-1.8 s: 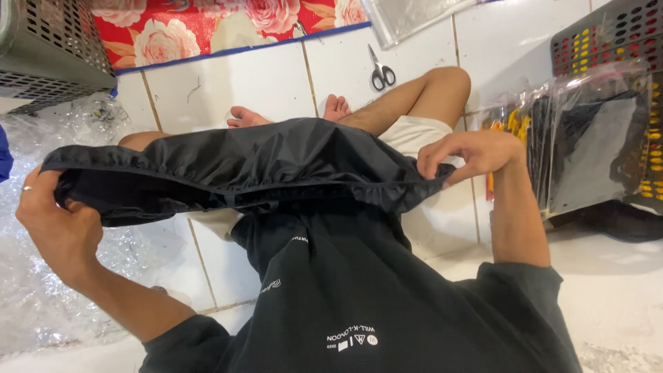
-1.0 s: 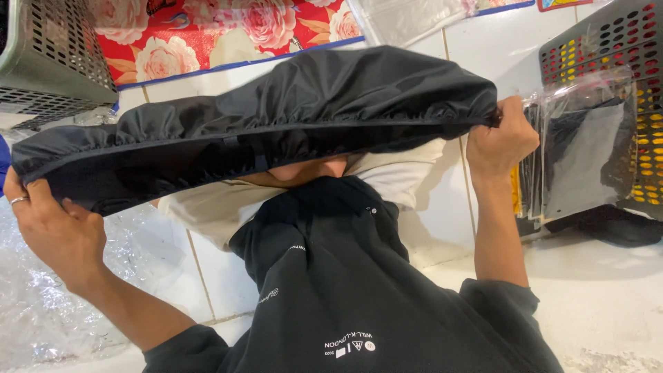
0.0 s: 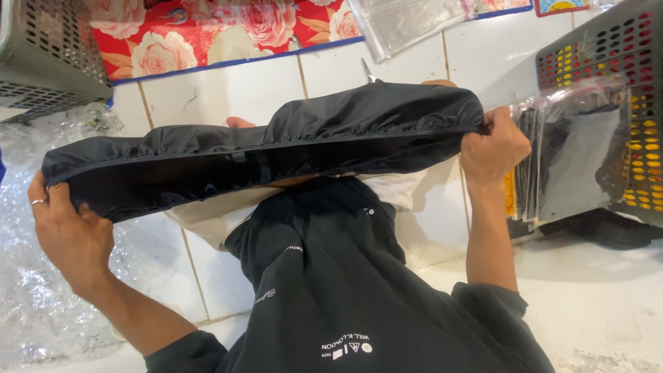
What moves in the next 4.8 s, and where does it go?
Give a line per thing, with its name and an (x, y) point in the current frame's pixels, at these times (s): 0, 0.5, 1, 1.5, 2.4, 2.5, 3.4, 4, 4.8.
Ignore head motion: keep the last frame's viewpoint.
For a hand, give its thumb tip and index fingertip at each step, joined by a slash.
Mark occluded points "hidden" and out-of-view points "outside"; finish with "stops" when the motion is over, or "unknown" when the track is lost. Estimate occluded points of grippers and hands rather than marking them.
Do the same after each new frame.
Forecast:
black fabric seat cover: (264, 145) (268, 149) (272, 148) (275, 151) (254, 24) outside (229, 15) (244, 29) (262, 86)
left hand: (83, 215)/(72, 197) (91, 217)/(77, 194) (110, 203)/(102, 179) (116, 199)/(131, 186) (10, 74)/(10, 94) outside (171, 100)/(156, 87) (100, 90)/(115, 103) (126, 120)/(111, 120)
right hand: (489, 135)/(486, 131) (492, 134)/(488, 130) (464, 135)/(465, 130) (432, 144)/(446, 134) outside outside (394, 81)/(409, 65) (401, 42)/(396, 42) (380, 71)/(388, 57)

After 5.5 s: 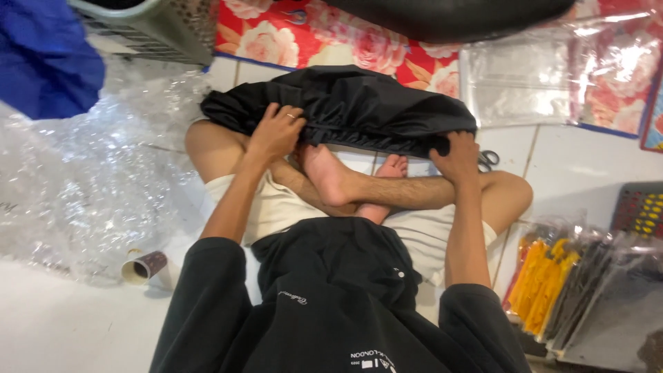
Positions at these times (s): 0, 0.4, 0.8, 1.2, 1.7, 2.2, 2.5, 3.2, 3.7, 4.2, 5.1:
black fabric seat cover: (342, 109) (336, 112) (333, 111) (340, 109) (343, 108) (342, 111) (340, 109) (343, 106) (341, 99) (352, 107) (343, 84)
left hand: (299, 129)/(303, 121) (309, 138)/(317, 126) (305, 118)/(310, 124) (316, 119)/(321, 123) (320, 123)/(318, 125) (334, 151)/(333, 144) (335, 149)/(334, 138) (337, 149)/(341, 124) (335, 152)/(344, 105) (299, 122)/(310, 119) (183, 89)/(177, 78)
right hand: (431, 152)/(445, 140) (432, 142)/(438, 135) (507, 146)/(495, 139) (494, 141)/(485, 135) (425, 141)/(426, 139) (348, 119)/(346, 115) (344, 119)/(345, 111) (347, 115)/(350, 107) (368, 110)/(356, 102) (379, 154)/(369, 144) (505, 104)/(503, 103)

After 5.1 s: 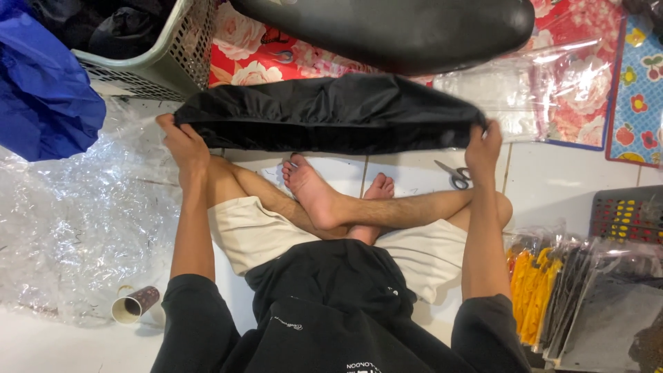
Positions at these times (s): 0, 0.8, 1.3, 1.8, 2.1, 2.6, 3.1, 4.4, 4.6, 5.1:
black fabric seat cover: (329, 114) (346, 92) (336, 117) (339, 115) (336, 111) (337, 109) (342, 107) (315, 123) stops
left hand: (178, 124)/(173, 114) (241, 137)/(220, 106) (200, 128)/(186, 124) (355, 123)/(334, 89) (365, 83)/(362, 75) (354, 129)/(369, 118) (349, 125)/(365, 124) (329, 155)/(333, 158) (335, 164)/(332, 166) (392, 116)/(386, 111)
right hand: (477, 126)/(476, 125) (455, 135)/(462, 132) (455, 155)/(465, 148) (434, 144)/(446, 134) (433, 143)/(449, 129) (425, 155)/(427, 136) (430, 155)/(426, 151) (419, 166)/(438, 158) (418, 165)/(436, 153) (432, 166)/(435, 148)

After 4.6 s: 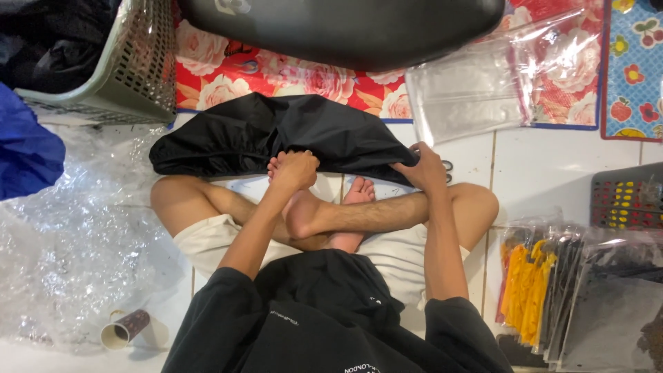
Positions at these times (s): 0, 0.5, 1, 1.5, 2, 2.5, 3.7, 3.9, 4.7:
black fabric seat cover: (285, 133) (286, 134) (291, 135) (287, 127) (294, 124) (293, 128) (337, 116) (336, 114) (335, 121)
left hand: (310, 172)/(307, 174) (364, 117)/(359, 112) (327, 124)/(336, 111) (347, 85)/(348, 81) (362, 153)/(363, 144) (362, 163)/(365, 152) (364, 141)/(352, 86) (349, 155)/(343, 138) (327, 166)/(325, 162)
right hand: (392, 166)/(411, 152) (408, 165)/(411, 146) (411, 164)/(411, 148) (406, 175)/(412, 156) (409, 154)/(420, 146) (394, 164)/(414, 158) (446, 143)/(460, 147) (436, 140)/(460, 143) (455, 136)/(470, 137)

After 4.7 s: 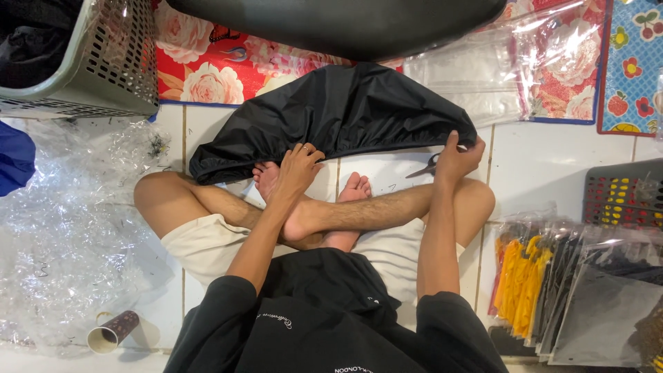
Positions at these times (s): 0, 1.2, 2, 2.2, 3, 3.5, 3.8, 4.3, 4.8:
black fabric seat cover: (331, 116) (281, 121) (279, 123) (281, 121) (288, 121) (290, 121) (292, 119) (287, 118) (275, 124)
left hand: (323, 163)/(321, 159) (266, 145)/(288, 142) (282, 145)/(278, 129) (285, 143)/(276, 127) (306, 154)/(286, 131) (295, 161)/(280, 136) (292, 161)/(275, 136) (275, 147)/(284, 142) (262, 157)/(268, 149)
right hand: (456, 133)/(471, 134) (280, 168)/(280, 154) (350, 122)/(364, 112) (353, 121)/(366, 114) (367, 148)/(370, 140) (372, 149)/(370, 143) (369, 149)/(367, 148) (355, 158)/(353, 155) (340, 165)/(343, 166)

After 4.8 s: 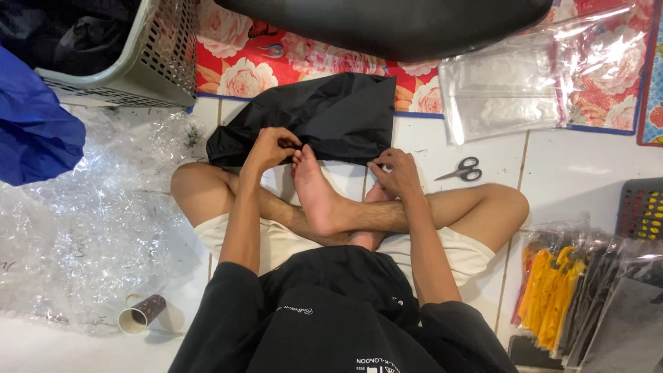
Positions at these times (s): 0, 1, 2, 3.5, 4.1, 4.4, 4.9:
black fabric seat cover: (309, 119) (307, 113) (303, 113) (296, 113) (299, 114) (298, 115) (300, 120)
left hand: (294, 151)/(301, 144) (375, 165)/(377, 162) (363, 157)/(373, 144) (339, 152)/(332, 107) (339, 152)/(331, 108) (333, 157)/(331, 107) (230, 142)/(210, 153)
right hand: (370, 163)/(373, 164) (393, 63)/(400, 74) (378, 150)/(377, 143) (356, 92)/(378, 65) (330, 110)/(347, 80) (320, 128)/(345, 82) (315, 132)/(335, 85)

